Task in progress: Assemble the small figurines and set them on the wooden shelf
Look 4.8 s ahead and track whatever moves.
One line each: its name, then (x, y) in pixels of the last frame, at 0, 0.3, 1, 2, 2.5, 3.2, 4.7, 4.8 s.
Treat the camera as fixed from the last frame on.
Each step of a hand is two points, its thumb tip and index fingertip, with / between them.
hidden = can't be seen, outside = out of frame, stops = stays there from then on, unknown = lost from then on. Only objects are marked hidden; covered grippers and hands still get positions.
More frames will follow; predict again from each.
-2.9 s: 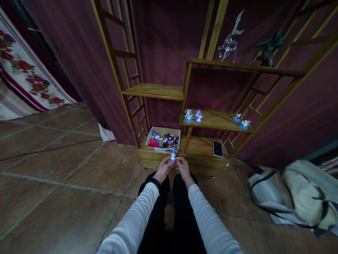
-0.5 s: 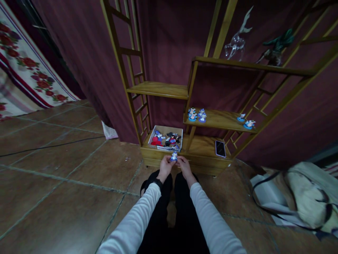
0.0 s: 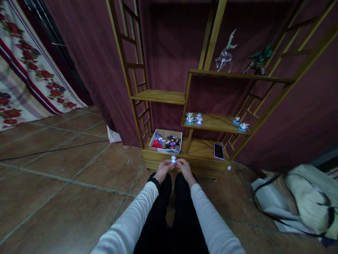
left hand: (175, 164)/(174, 161) (173, 163)/(173, 161) (169, 161)/(170, 158) (172, 163)/(171, 159) (177, 165)/(171, 161) (177, 166)/(172, 162) (174, 161)/(171, 163) (174, 161)/(172, 163)

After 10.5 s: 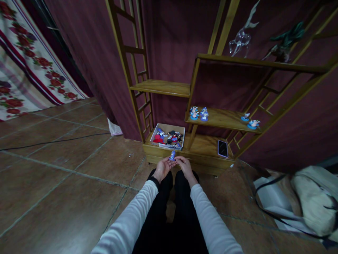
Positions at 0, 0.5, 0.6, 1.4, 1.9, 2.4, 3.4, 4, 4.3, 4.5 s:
left hand: (169, 158)/(172, 157) (172, 159)/(173, 156) (173, 159)/(173, 156) (178, 165)/(174, 159) (175, 165)/(174, 158) (175, 163)/(175, 156) (173, 164)/(177, 155) (174, 163)/(177, 155) (176, 160)/(176, 154) (177, 159)/(177, 154)
right hand: (177, 160)/(175, 159) (177, 159)/(176, 158) (177, 159)/(176, 157) (176, 158)/(176, 154) stops

